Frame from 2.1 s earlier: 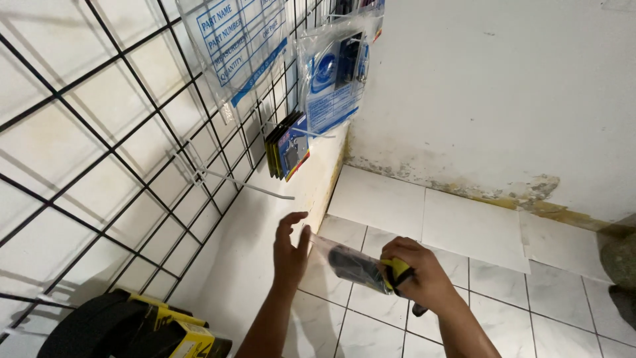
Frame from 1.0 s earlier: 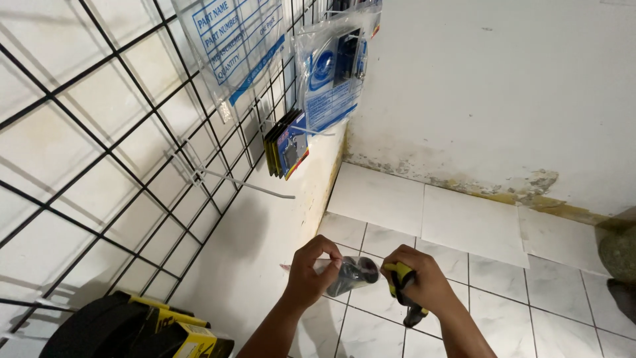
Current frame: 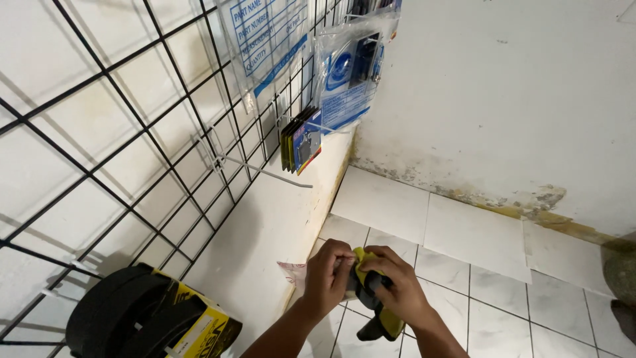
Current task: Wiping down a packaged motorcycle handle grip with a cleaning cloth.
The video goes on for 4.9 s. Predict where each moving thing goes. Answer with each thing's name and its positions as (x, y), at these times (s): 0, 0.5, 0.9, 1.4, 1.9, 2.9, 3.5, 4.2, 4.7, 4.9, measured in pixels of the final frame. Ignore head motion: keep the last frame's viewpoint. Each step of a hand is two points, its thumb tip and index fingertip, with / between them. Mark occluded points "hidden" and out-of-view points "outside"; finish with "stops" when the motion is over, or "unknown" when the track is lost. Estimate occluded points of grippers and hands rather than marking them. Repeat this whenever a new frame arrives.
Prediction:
black handle grips in clear plastic bag: (351, 283) (356, 270) (356, 285) (349, 271) (354, 273) (350, 273) (353, 283) (347, 269) stops
yellow and gray cleaning cloth: (376, 293) (410, 277) (377, 289) (419, 287) (387, 287) (402, 278) (377, 287) (398, 296) (379, 310) (385, 306)
left hand: (350, 258)/(350, 255) (348, 251)/(347, 248) (355, 258)/(356, 254) (335, 243)/(335, 240) (343, 248)/(342, 244) (334, 245)/(334, 242) (354, 253)/(355, 247) (328, 236)/(328, 233) (326, 247)/(325, 243) (328, 250)/(326, 245)
right hand: (376, 286)/(363, 269) (407, 276)/(404, 260) (378, 295)/(371, 274) (420, 285)/(418, 269) (390, 293)/(384, 271) (413, 272)/(412, 257) (376, 285)/(372, 269) (401, 290)/(404, 275) (381, 281)/(389, 258) (386, 274)/(392, 258)

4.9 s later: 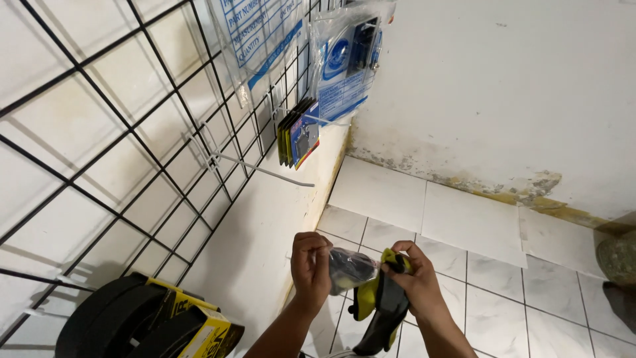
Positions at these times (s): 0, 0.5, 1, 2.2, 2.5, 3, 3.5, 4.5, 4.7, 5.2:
black handle grips in clear plastic bag: (350, 270) (362, 269) (369, 288) (362, 280) (364, 287) (362, 287) (361, 282) (348, 267) (350, 274) (354, 291)
yellow and gray cleaning cloth: (385, 301) (399, 292) (396, 298) (396, 293) (398, 305) (402, 315) (395, 287) (366, 269) (365, 287) (385, 309)
left hand: (326, 248)/(324, 243) (329, 255)/(327, 240) (373, 267)/(370, 266) (354, 263)/(351, 262) (352, 263)/(350, 262) (359, 269)/(361, 265) (370, 269)/(366, 265) (350, 252)/(350, 248) (357, 260)/(355, 258) (352, 267)/(349, 269)
right hand: (384, 269)/(391, 253) (395, 273)/(398, 254) (398, 282)/(395, 257) (401, 297)/(377, 268) (380, 290)/(379, 278) (384, 295)/(381, 288) (409, 284)/(418, 263) (373, 280)/(371, 238) (367, 288)/(357, 247) (382, 304)/(369, 276)

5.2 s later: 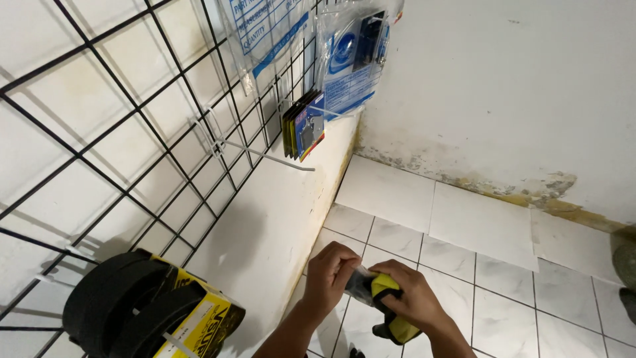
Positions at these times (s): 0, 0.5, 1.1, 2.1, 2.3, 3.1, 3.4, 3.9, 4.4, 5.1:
black handle grips in clear plastic bag: (359, 283) (360, 280) hidden (376, 269) (384, 262) (388, 227) (378, 221) (370, 222) (360, 229) (365, 225)
yellow and gray cleaning cloth: (391, 303) (397, 304) (374, 282) (423, 279) (449, 264) (396, 254) (395, 244) (375, 268) (380, 276) (360, 245)
left hand: (357, 260)/(354, 261) (351, 259)/(363, 263) (358, 272)/(366, 266) (361, 262)/(371, 253) (351, 249)/(363, 245) (356, 249)/(372, 240) (349, 242)/(365, 230) (329, 240)/(351, 228) (330, 247)/(344, 239) (331, 254)/(344, 238)
right hand: (387, 299)/(374, 271) (395, 302)/(377, 269) (382, 291)/(370, 252) (426, 266)/(417, 244) (455, 255)/(476, 235) (395, 268)/(387, 255) (388, 261)/(381, 242) (378, 279)/(369, 268) (388, 280)/(396, 276) (355, 258)/(350, 245)

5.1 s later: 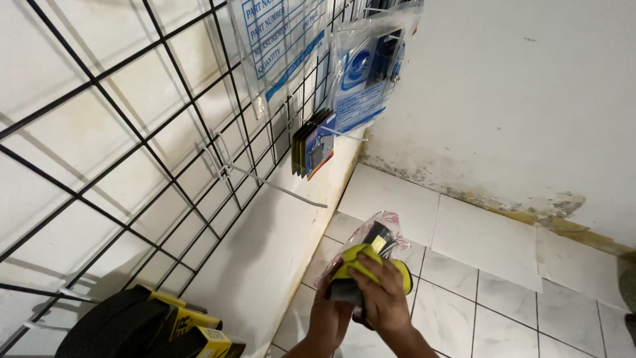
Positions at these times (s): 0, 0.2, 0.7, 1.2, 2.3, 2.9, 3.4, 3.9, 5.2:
black handle grips in clear plastic bag: (368, 249) (357, 264) (357, 258) (366, 258) (369, 281) (371, 295) (352, 271) (355, 298) (359, 302)
yellow and gray cleaning cloth: (363, 271) (386, 258) (422, 286) (375, 296) (413, 304) (415, 304) (437, 292) (392, 284) (391, 300)
left hand: (331, 278)/(346, 260) (324, 276)/(347, 256) (317, 271)/(332, 249) (347, 297)/(334, 263) (324, 289)/(332, 259) (346, 272)/(350, 268) (348, 262)/(348, 257) (358, 273)/(362, 268) (354, 275)/(356, 270)
right hand: (356, 285)/(352, 272) (388, 267)/(382, 251) (433, 286)/(427, 270) (356, 319)/(346, 309) (427, 266)/(419, 256) (413, 276)/(405, 265) (479, 286)/(439, 256) (370, 294)/(368, 288) (378, 312)/(376, 301)

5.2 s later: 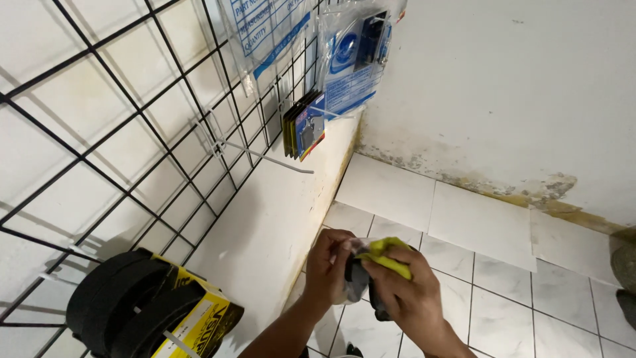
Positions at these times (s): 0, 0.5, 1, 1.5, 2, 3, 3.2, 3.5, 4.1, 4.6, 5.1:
black handle grips in clear plastic bag: (354, 271) (349, 275) (351, 285) (365, 272) (367, 269) (348, 256) (347, 262) (353, 271) (348, 261) (354, 266) (363, 260)
yellow and gray cleaning cloth: (383, 265) (388, 263) (419, 278) (401, 277) (400, 282) (367, 260) (374, 270) (401, 274) (382, 260) (413, 281) (400, 295)
left hand: (348, 246)/(350, 241) (337, 248)/(340, 243) (331, 242)/(334, 242) (342, 251)/(347, 230) (351, 241)/(350, 244) (337, 236)/(338, 239) (338, 241)/(337, 244) (333, 238)/(333, 241) (328, 230)/(332, 235) (334, 232)/(337, 238) (331, 232)/(334, 209)
right hand: (371, 276)/(368, 266) (387, 273)/(375, 260) (433, 257)/(408, 247) (392, 246)/(389, 257) (391, 243)/(384, 253) (366, 278)/(352, 264) (375, 273)/(359, 259) (398, 257)/(388, 241) (374, 271)/(369, 254) (410, 251)/(400, 241) (389, 246)/(387, 252)

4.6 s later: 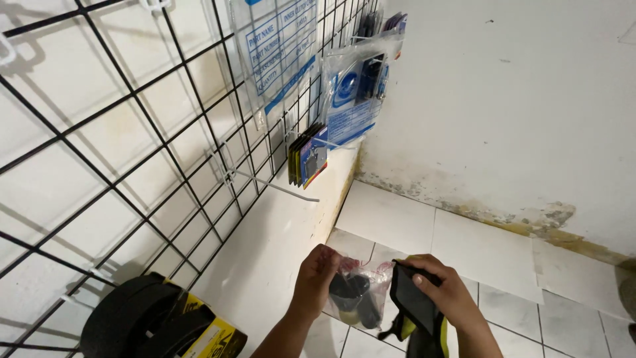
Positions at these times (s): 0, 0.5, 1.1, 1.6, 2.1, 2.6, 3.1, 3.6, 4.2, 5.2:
black handle grips in clear plastic bag: (356, 292) (365, 286) (337, 279) (358, 283) (352, 274) (351, 271) (347, 280) (348, 262) (352, 257) (349, 274)
yellow and gray cleaning cloth: (415, 308) (403, 322) (359, 270) (368, 295) (381, 286) (360, 299) (427, 329) (358, 284) (365, 275) (386, 310)
left hand: (336, 257)/(339, 264) (333, 257)/(336, 234) (338, 293)/(364, 259) (352, 275)/(377, 259) (338, 263)/(363, 259) (342, 264)/(368, 258) (336, 261)/(369, 260) (344, 302)/(341, 261) (340, 269)/(366, 270) (336, 282)/(355, 260)
right hand: (411, 277)/(402, 267) (390, 273)/(388, 279) (339, 299)/(349, 254) (380, 325)/(352, 305) (385, 307)/(371, 299) (364, 318)/(352, 303) (405, 299)/(391, 300) (355, 315)/(345, 285) (354, 299)/(345, 279) (378, 320)/(382, 314)

